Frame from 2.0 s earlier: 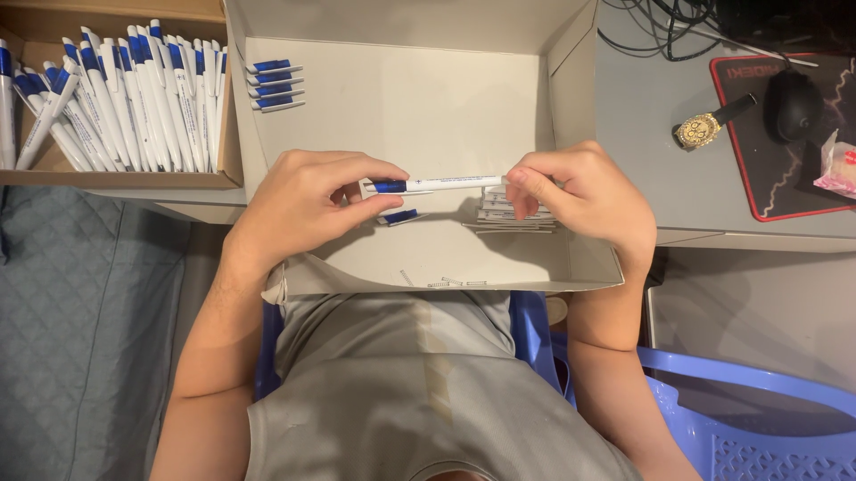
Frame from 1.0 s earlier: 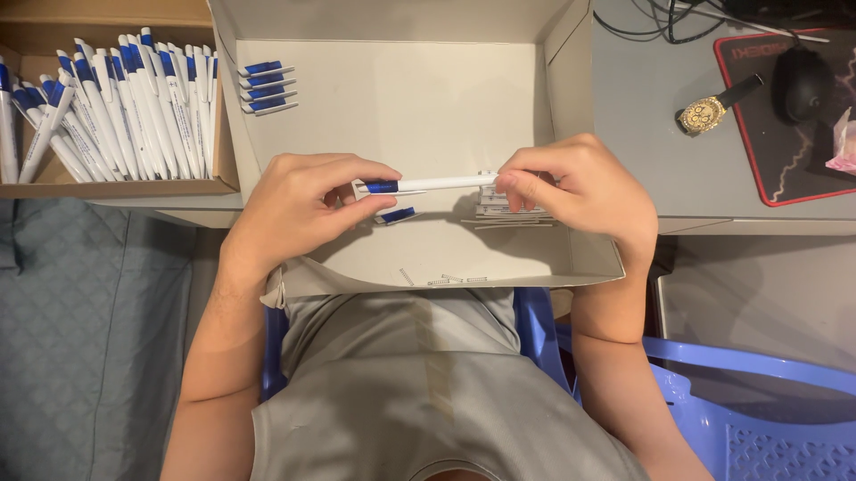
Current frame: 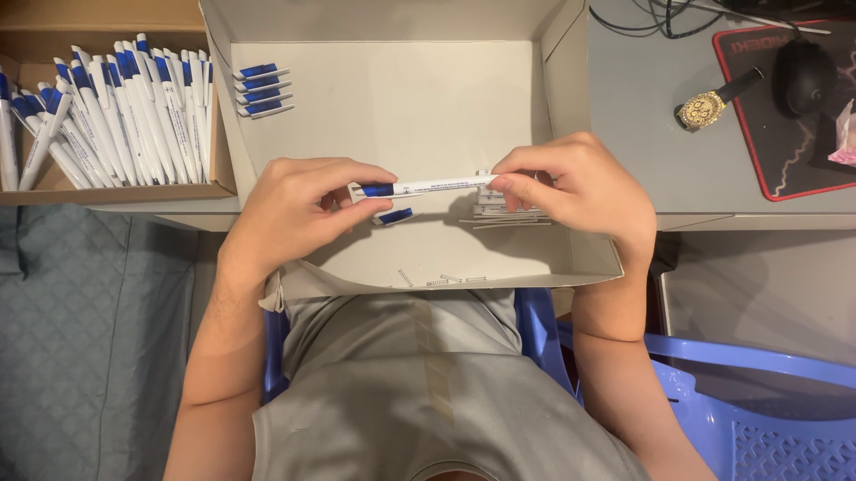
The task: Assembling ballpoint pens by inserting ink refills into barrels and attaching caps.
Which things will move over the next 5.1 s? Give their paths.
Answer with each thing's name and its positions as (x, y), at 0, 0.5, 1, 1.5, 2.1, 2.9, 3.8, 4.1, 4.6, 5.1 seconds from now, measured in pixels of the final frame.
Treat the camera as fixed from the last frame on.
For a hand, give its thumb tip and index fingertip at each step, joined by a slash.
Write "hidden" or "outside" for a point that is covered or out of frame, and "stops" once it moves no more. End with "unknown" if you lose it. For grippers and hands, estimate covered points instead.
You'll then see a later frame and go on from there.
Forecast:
white pen with blue cap: (425, 186) (425, 184) (423, 187) (424, 181) (426, 185) (121, 61) (117, 90) (121, 109) hidden hidden
left hand: (381, 203)/(390, 185) (380, 199)/(389, 184) (382, 200)/(391, 183) (379, 194)/(391, 178) (380, 195)/(391, 184) (0, 5)/(68, 81) (128, 41)/(109, 37) (132, 48)/(101, 45) (264, 75)/(264, 75) (355, 235)/(350, 216)
right hand: (503, 176)/(496, 196) (501, 169)/(504, 204) (501, 177)/(492, 196) (503, 170)/(498, 198) (502, 181)/(504, 208) (496, 196)/(500, 203) (547, 258)/(562, 247) (541, 259)/(562, 248) (529, 231)/(541, 225) (528, 235)/(537, 231)

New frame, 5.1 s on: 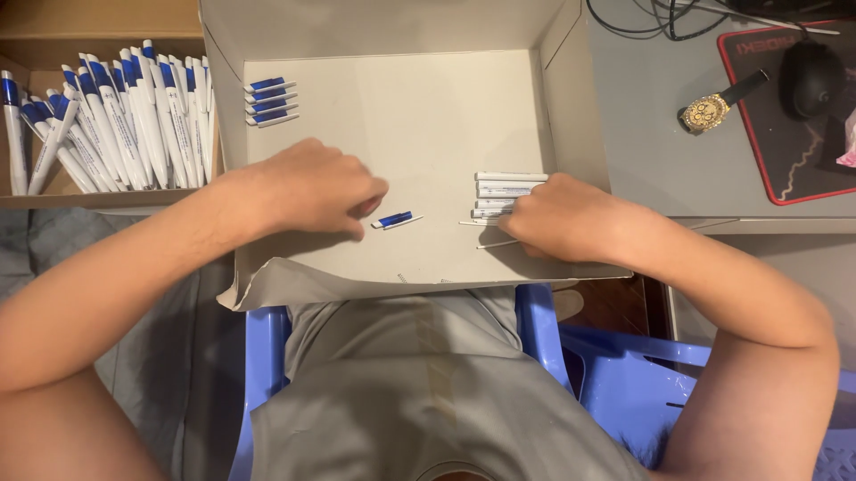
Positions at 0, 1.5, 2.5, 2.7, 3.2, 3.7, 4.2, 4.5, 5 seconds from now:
thin white ink refill: (511, 243) (487, 249) (488, 246) (489, 245) (486, 237) (484, 231) (483, 230) (482, 228) (474, 214)
left hand: (356, 237)/(351, 217) (423, 273)/(422, 277) (434, 266)/(431, 270) (437, 264)/(442, 270) (443, 266)/(449, 276) (448, 268)/(444, 271) (455, 265)/(457, 276) (451, 260)/(451, 272) (434, 252)/(440, 251)
right hand: (529, 237)/(539, 234) (504, 249)/(503, 251) (506, 249)/(508, 249) (505, 249)/(508, 249) (503, 240)/(504, 240) (506, 238)/(504, 237) (506, 240)/(504, 237) (507, 237)/(507, 234) (503, 227)/(509, 224)

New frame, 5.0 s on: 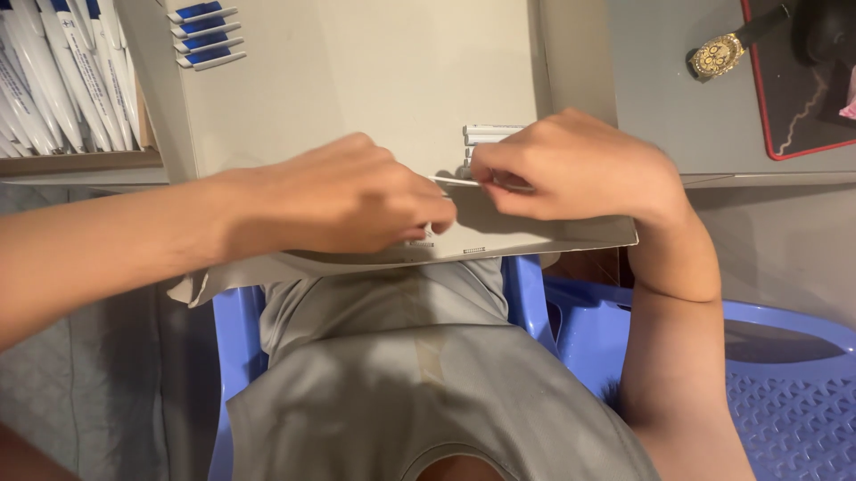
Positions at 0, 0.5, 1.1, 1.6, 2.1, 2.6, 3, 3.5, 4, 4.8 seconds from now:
thin white ink refill: (468, 183) (457, 157) (487, 125) (472, 130) (462, 136) (464, 138) (464, 133) (466, 129) (466, 141) (433, 138)
left hand: (419, 223)/(425, 222) (413, 188)/(414, 192) (422, 173)/(419, 176) (421, 173)/(417, 174) (422, 167)/(419, 170) (421, 174)/(418, 173) (419, 172)/(418, 173) (420, 169)/(419, 170) (417, 165)/(423, 167) (430, 140)/(442, 140)
right hand: (495, 192)/(501, 188) (470, 161)/(473, 164) (467, 133)/(470, 136) (462, 139)/(459, 144) (455, 149)/(453, 148) (458, 145)/(455, 147) (462, 140)/(455, 144) (460, 139)/(455, 140) (451, 157)/(444, 153) (447, 153)/(453, 157)

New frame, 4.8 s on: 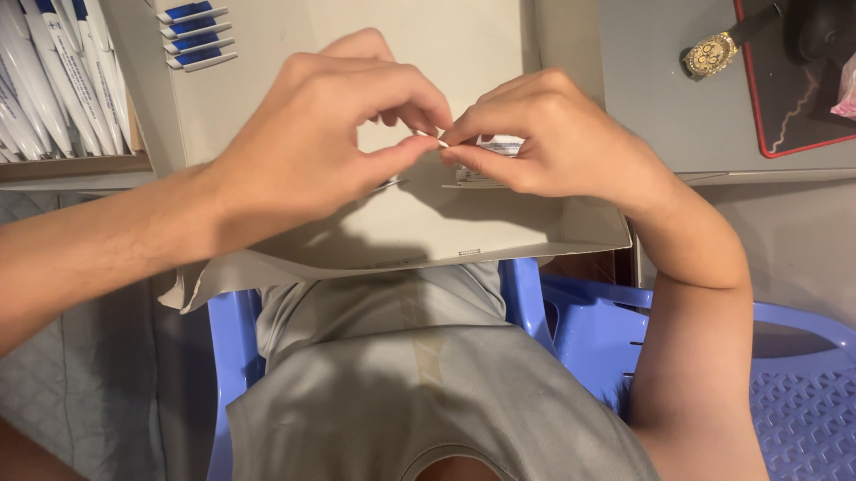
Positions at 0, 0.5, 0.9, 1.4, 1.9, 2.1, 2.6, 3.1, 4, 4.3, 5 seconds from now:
thin white ink refill: (433, 138) (450, 141) (428, 142) (371, 194) (353, 256) (353, 256) (353, 256) (349, 242) (386, 216) (438, 116) (434, 110)
white pen barrel: (516, 129) (516, 129) (516, 129) (516, 129) (479, 135) (479, 136) (475, 130) (471, 127) (469, 121) (468, 73) (504, 82)
small metal spring: hidden hidden (433, 131) (402, 145) (405, 210) hidden hidden hidden hidden (404, 122) (405, 101)
left hand: (429, 139)/(441, 139) (456, 152)/(454, 147) (440, 149)/(444, 143) (404, 157)/(412, 155) (411, 226)/(378, 225) (396, 229)/(372, 239) (388, 235)/(377, 245) (356, 219)/(344, 210) (374, 183)/(362, 191) (403, 131)/(404, 130) (421, 120)/(410, 114)
right hand: (445, 153)/(452, 156) (448, 160)/(489, 170) (450, 160)/(447, 156) (481, 130)/(484, 113) (492, 140)/(500, 135) (492, 142)/(501, 136) (487, 131)/(493, 132) (483, 133)/(495, 133) (483, 129)/(490, 127) (483, 91)/(475, 80) (449, 83)/(444, 87)

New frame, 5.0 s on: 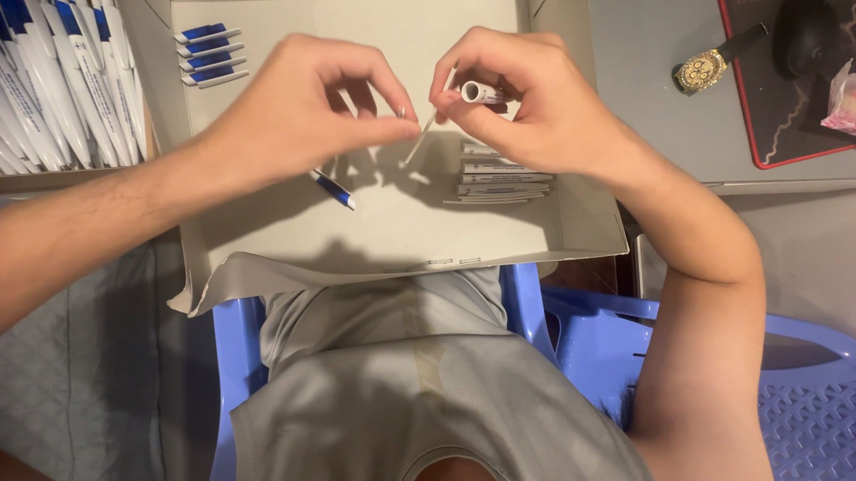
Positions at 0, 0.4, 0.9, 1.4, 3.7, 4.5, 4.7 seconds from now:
thin white ink refill: (429, 120) (439, 118) (432, 118) (432, 119) (474, 43) (458, 104) (424, 111)
white pen barrel: (487, 94) (480, 109) (481, 117) (480, 119) (318, 45) (357, 120) (365, 128)
small metal spring: (404, 114) (410, 59) (427, 85) (425, 77) (448, 31) (423, 109) hidden
left hand: (419, 131)/(409, 125) (412, 78)/(411, 60) (424, 93)/(428, 93) (429, 85)/(429, 88) (358, 35)/(342, 14) (405, 124)/(398, 105) (412, 136)/(405, 115)
right hand: (446, 97)/(441, 100) (448, 115)/(448, 114) (432, 117)/(425, 121) (431, 122)/(432, 125) (478, 46)/(484, 54) (448, 92)/(449, 103) (432, 92)/(441, 104)

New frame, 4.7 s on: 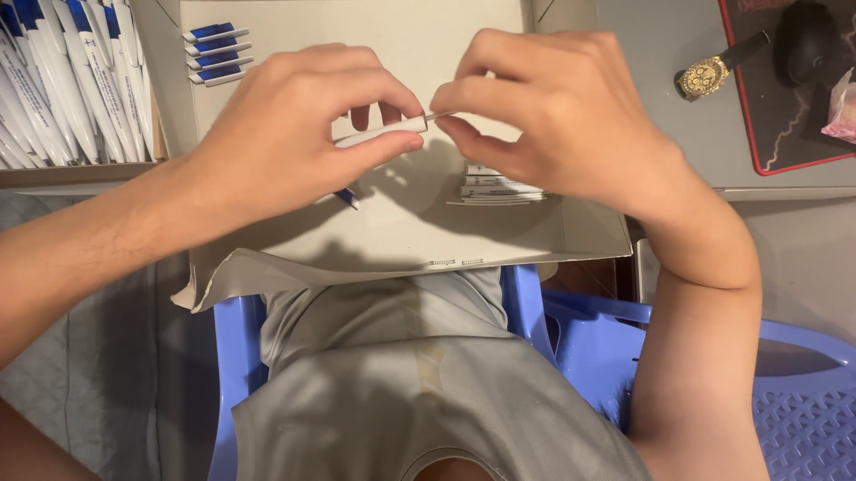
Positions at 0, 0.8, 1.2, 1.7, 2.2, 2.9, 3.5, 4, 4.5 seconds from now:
white pen barrel: (374, 132) (415, 108) (408, 114) (409, 126) stops
left hand: (420, 141)/(414, 119) (418, 124)/(416, 101) (405, 136)/(397, 86) (247, 235)/(253, 246) (261, 237)/(299, 230) (247, 238)/(275, 238) (240, 231)/(236, 252) (238, 237)/(232, 258) (231, 234)/(225, 257)
right hand: (440, 97)/(449, 109) (399, 143)/(394, 59) (403, 139)/(429, 136) (413, 140)/(447, 139) (412, 142)/(450, 140) (413, 142)/(450, 137) (413, 143)/(449, 140) stops

